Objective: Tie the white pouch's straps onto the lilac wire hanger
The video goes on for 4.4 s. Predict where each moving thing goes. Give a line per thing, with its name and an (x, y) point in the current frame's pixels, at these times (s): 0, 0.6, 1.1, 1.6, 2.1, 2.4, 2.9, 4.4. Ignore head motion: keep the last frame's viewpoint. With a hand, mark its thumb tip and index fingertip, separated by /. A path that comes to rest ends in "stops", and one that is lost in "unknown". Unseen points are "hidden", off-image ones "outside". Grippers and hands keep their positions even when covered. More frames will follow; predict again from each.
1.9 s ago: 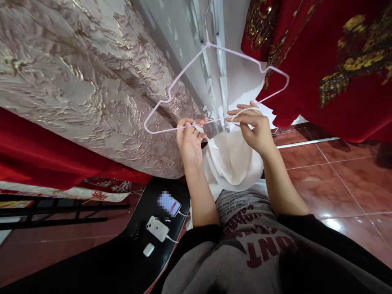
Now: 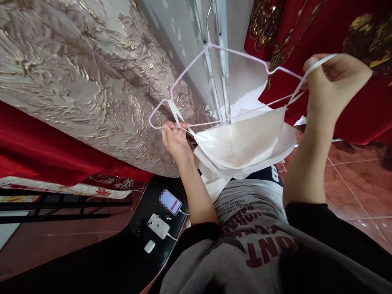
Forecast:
lilac wire hanger: (218, 88) (219, 89) (222, 90) (221, 89) (209, 90) (211, 89) (221, 87) (225, 86)
white fabric pouch with straps: (242, 145) (225, 153) (226, 154) (214, 154) (226, 153) (225, 152) (232, 156) (229, 153)
left hand: (164, 122)/(173, 129) (168, 123)/(177, 130) (190, 135)/(198, 134) (148, 128)/(150, 122) (171, 120)/(180, 128) (169, 120)/(180, 129) (179, 120)/(187, 127) (155, 122)/(175, 130)
right hand: (306, 62)/(305, 66) (251, 96)/(250, 77) (227, 121)/(223, 121) (225, 125)/(220, 122) (254, 109)/(255, 101) (254, 77)/(251, 81) (244, 117)/(238, 115) (278, 97)/(278, 87)

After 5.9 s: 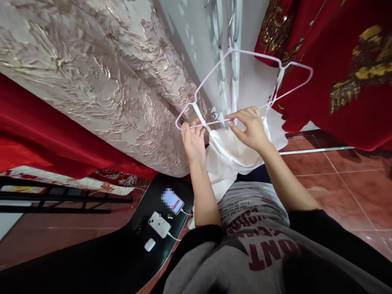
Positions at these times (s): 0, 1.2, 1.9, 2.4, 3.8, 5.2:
lilac wire hanger: (238, 88) (230, 91) (235, 90) (246, 89) (233, 89) (232, 91)
white fabric pouch with straps: (236, 150) (237, 152) (245, 145) (244, 163) (230, 157) (232, 159)
left hand: (188, 122)/(192, 127) (181, 124)/(190, 133) (184, 121)/(188, 134) (193, 123)/(195, 136) (176, 122)/(187, 126) (174, 125)/(191, 126)
right hand: (226, 125)/(223, 121) (266, 118)/(273, 107) (324, 57)/(349, 21) (290, 123)/(302, 101) (236, 125)/(231, 122) (237, 127)/(230, 124)

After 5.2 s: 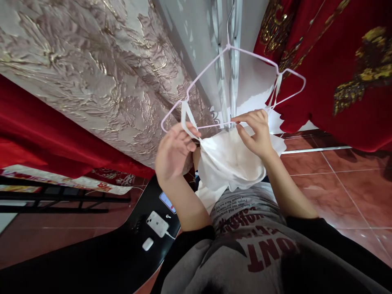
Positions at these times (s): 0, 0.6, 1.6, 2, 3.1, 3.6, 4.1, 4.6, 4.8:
white fabric pouch with straps: (230, 158) (236, 155) (253, 156) (225, 155) (230, 157) (230, 157) (248, 148) (234, 151) (230, 153)
left hand: (172, 124)/(189, 125) (180, 120)/(194, 125) (187, 118)/(199, 127) (175, 130)/(173, 124) (184, 105)/(189, 105) (175, 120)/(179, 119) stops
right hand: (236, 126)/(228, 124) (244, 128)/(239, 114) (297, 102)/(302, 94) (241, 125)/(242, 124) (239, 129)/(240, 123) (239, 129)/(237, 119) (284, 76)/(285, 81) (262, 106)/(261, 89) (250, 119)/(249, 104)

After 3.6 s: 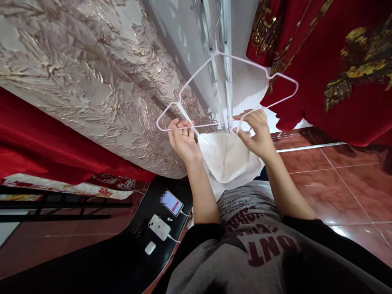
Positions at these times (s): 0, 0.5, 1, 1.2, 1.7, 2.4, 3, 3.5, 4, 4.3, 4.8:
lilac wire hanger: (223, 92) (224, 91) (222, 92) (221, 93) (216, 92) (207, 91) (212, 93) (222, 92) stops
white fabric pouch with straps: (227, 157) (243, 148) (231, 151) (228, 153) (225, 157) (224, 152) (237, 148) (231, 158) (222, 157) (226, 157) (227, 157)
left hand: (172, 124)/(176, 122) (169, 123)/(173, 124) (171, 122)/(174, 125) (170, 122)/(175, 123) (161, 122)/(175, 125) (176, 118)/(186, 120) (180, 118)/(186, 127) (190, 128)/(190, 122) (182, 110)/(158, 85) (182, 105)/(178, 93) (175, 123)/(180, 126)
right hand: (234, 130)/(233, 120) (274, 76)/(276, 81) (255, 106)/(253, 90) (245, 120)/(243, 105) (247, 123)/(241, 124) (253, 116)/(247, 111) (342, 74)/(324, 85) (242, 113)/(241, 124) (245, 112)/(243, 125) (244, 114)/(244, 126) (255, 116)/(253, 111)

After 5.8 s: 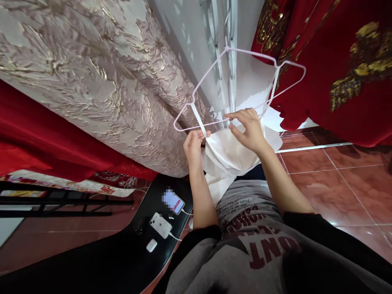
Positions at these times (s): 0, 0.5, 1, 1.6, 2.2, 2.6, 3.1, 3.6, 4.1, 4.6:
lilac wire hanger: (234, 88) (231, 89) (228, 90) (228, 91) (233, 89) (229, 89) (238, 89) (238, 85) (224, 91) (229, 88)
white fabric pouch with straps: (233, 154) (222, 155) (235, 152) (236, 152) (252, 150) (236, 156) (228, 157) (232, 156) (244, 146) (234, 150)
left hand: (195, 129)/(203, 132) (148, 130)/(157, 113) (185, 125)/(192, 125) (184, 124)/(189, 128) (188, 124)/(191, 126) (187, 129)/(189, 127) (191, 111)/(189, 108) (180, 122)/(190, 125) (161, 118)/(172, 123) (179, 120)/(178, 121)
right hand: (228, 126)/(223, 121) (228, 133)/(219, 123) (250, 121)/(249, 104) (276, 77)/(274, 77) (358, 87)/(372, 62) (239, 119)/(234, 122) (242, 124)/(240, 123) (256, 118)/(254, 106) (271, 78)/(274, 84) (233, 114)/(230, 114)

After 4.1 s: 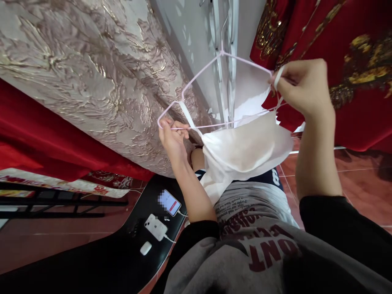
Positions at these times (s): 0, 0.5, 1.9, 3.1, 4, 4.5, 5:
white fabric pouch with straps: (244, 148) (233, 152) (234, 154) (218, 155) (228, 155) (247, 150) (233, 155)
left hand: (162, 117)/(171, 123) (179, 120)/(178, 121) (187, 118)/(194, 128) (160, 128)/(160, 125) (169, 113)/(177, 116) (172, 117)/(180, 126) (171, 116)/(179, 127)
right hand: (272, 82)/(274, 87) (233, 116)/(230, 115) (265, 111)/(264, 105) (235, 123)/(228, 122) (234, 124)/(226, 122) (310, 84)/(309, 81) (276, 81)/(273, 89)

